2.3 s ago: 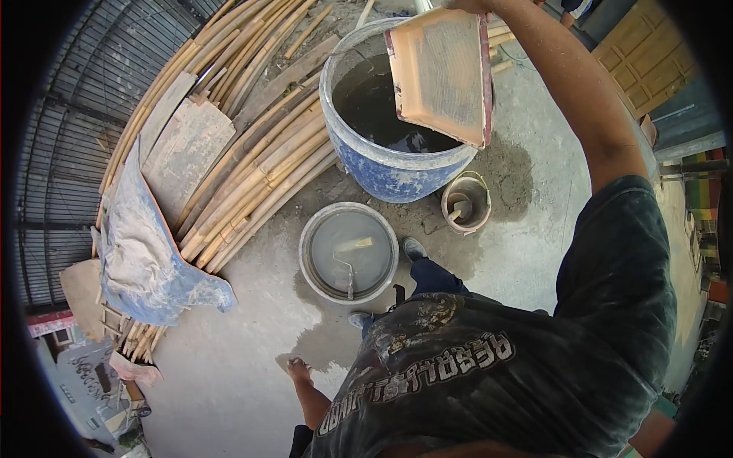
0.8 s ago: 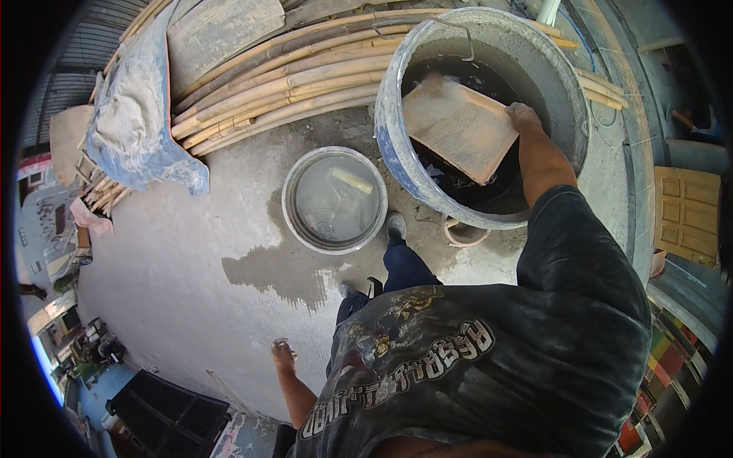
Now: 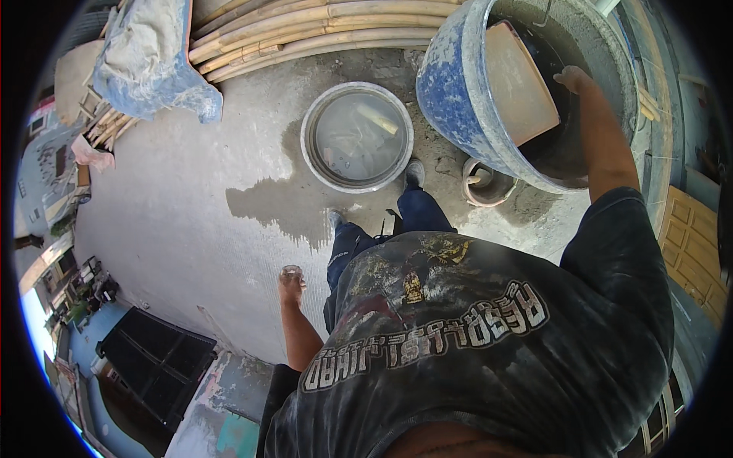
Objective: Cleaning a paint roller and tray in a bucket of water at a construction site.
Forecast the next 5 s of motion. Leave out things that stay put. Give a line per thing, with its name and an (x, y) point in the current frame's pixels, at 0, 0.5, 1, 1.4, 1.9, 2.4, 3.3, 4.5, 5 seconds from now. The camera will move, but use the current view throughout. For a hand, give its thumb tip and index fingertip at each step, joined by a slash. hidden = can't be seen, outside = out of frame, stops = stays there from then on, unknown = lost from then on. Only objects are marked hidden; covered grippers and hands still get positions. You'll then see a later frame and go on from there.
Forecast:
paint roller with green sleeve: (377, 119) (377, 119) (377, 119) (377, 119) (367, 117) (370, 115) (354, 112) hidden (378, 122)
left hand: (298, 274)/(297, 271) (274, 246)/(275, 238) (241, 235)/(242, 235) (346, 124)/(351, 115) (360, 119)/(363, 113) (357, 117)/(361, 112) (352, 115)/(355, 108) (358, 113)/(358, 109) (357, 109)/(357, 105)
right hand: (550, 78)/(559, 75) (512, 196)/(525, 177) (342, 172)/(355, 169) (373, 118)/(378, 107) (368, 124)/(372, 116) (377, 121)/(379, 113) (359, 119)/(363, 111) (335, 121)/(341, 114) (342, 112)/(347, 106)

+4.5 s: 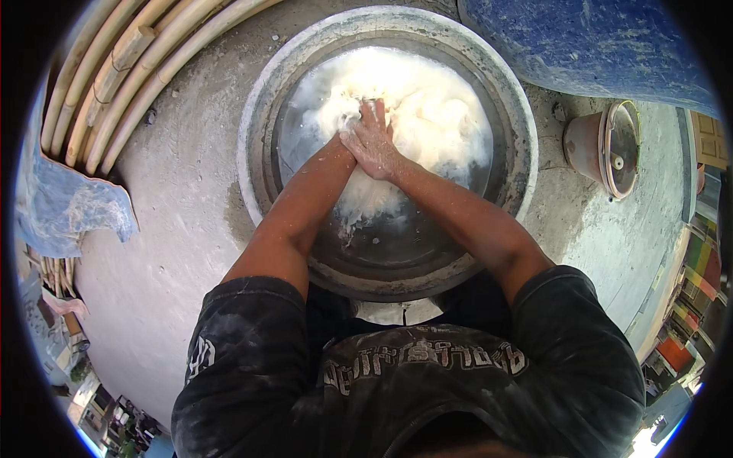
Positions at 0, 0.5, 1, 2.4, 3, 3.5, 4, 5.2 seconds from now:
left hand: (378, 108)/(374, 99) (371, 101)/(364, 95) (383, 109)/(380, 110) (383, 73)/(386, 88) (413, 82)/(387, 85) (437, 114)/(412, 89) (461, 131)/(452, 121) (424, 114)/(409, 67)
right hand: (335, 139)/(343, 119) (343, 109)/(350, 93) (371, 84)/(375, 82) (376, 111)/(380, 83) (389, 110)/(391, 82) (381, 124)/(381, 95) (401, 100)/(401, 93) (402, 74)/(395, 83)

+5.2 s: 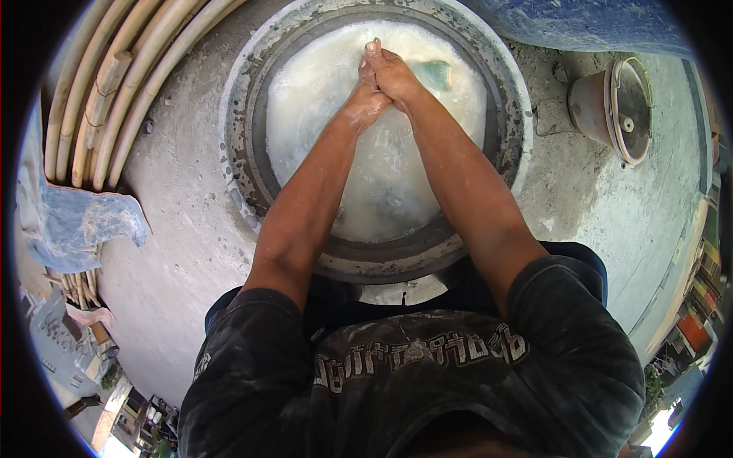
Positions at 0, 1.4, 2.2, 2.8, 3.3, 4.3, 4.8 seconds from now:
left hand: (399, 89)/(377, 43) (400, 109)/(394, 70) (390, 110)/(387, 84) (379, 119)/(384, 109) (371, 117)/(376, 104) (386, 101)/(380, 88) (351, 95)/(347, 95)
right hand: (370, 51)/(370, 61) (377, 59)/(379, 69) (370, 61)/(376, 60) (365, 74)/(365, 78) (372, 72)/(368, 70) (355, 80)/(364, 80) (296, 134)/(293, 128)

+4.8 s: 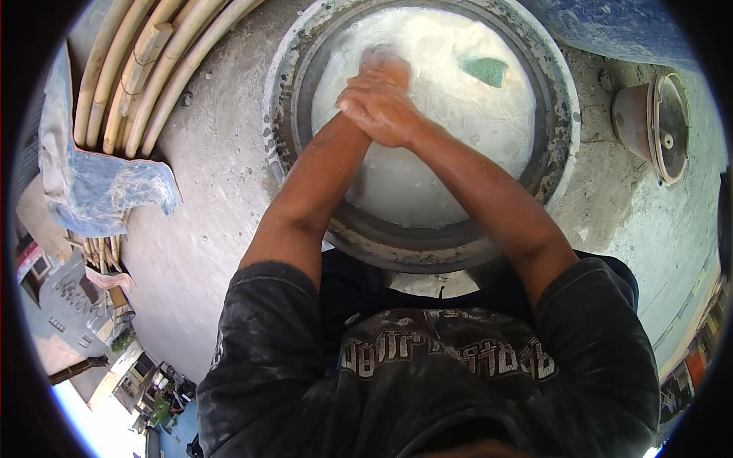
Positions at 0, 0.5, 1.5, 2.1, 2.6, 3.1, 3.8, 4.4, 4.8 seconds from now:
left hand: (386, 81)/(382, 81) (404, 58)/(406, 57) (522, 144)/(520, 151) (460, 73)/(466, 68) (406, 88)/(397, 71) (426, 91)/(413, 69) (431, 97)/(423, 64) (423, 90)/(422, 66) (421, 96)/(417, 86)
right hand: (332, 116)/(329, 110) (390, 54)/(385, 49) (408, 73)/(407, 71) (410, 64)/(406, 59) (393, 64)/(390, 71) (399, 60)/(403, 73) (409, 67)/(413, 71) (414, 44)/(413, 45) (421, 56)/(420, 55)

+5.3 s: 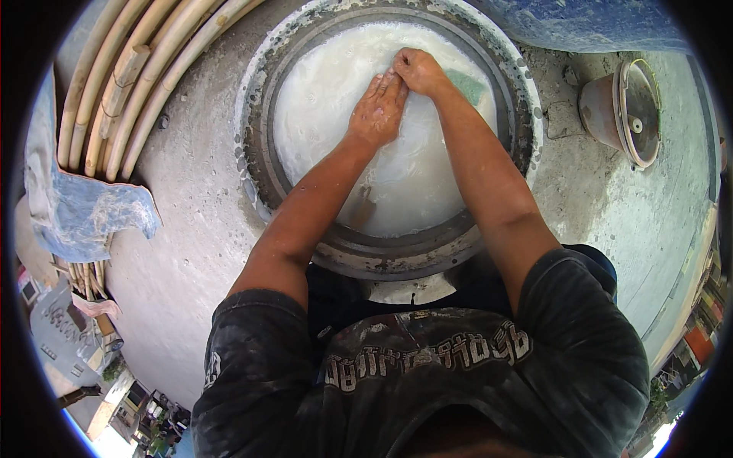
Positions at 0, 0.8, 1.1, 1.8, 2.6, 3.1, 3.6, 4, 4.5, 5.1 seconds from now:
left hand: (396, 102)/(400, 82) (387, 61)/(395, 63) (373, 53)/(388, 56) (378, 71)/(376, 69) (378, 67)/(379, 68) (381, 69)/(382, 68) (380, 74)/(378, 75) (376, 68)/(377, 75) (375, 67)/(380, 66) (352, 68)/(352, 74)
right hand: (394, 64)/(396, 66) (386, 56)/(391, 61) (379, 61)/(387, 59) (384, 72)/(394, 69) (380, 67)/(392, 73) (382, 66)/(392, 72) (384, 74)/(396, 72) (378, 76)/(389, 76) (379, 64)/(371, 71) (364, 71)/(350, 84)

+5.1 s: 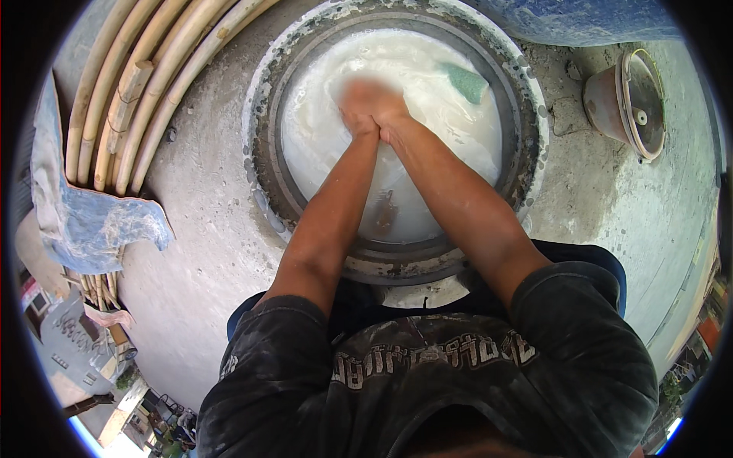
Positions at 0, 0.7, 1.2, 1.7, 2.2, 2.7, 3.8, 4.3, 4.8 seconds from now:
left hand: (362, 79)/(361, 85) (390, 73)/(402, 81) (394, 80)/(384, 75) (398, 89)/(379, 81) (434, 119)/(427, 116) (422, 127)/(418, 121) (409, 86)/(409, 91) (405, 81)/(399, 79) (400, 79)/(390, 70)
right hand: (374, 82)/(360, 95) (396, 81)/(406, 81) (382, 105)/(386, 88) (375, 113)/(377, 104) (378, 122)/(378, 107) (387, 146)/(381, 137) (383, 113)/(380, 102) (391, 108)/(392, 91) (380, 114)/(383, 86)

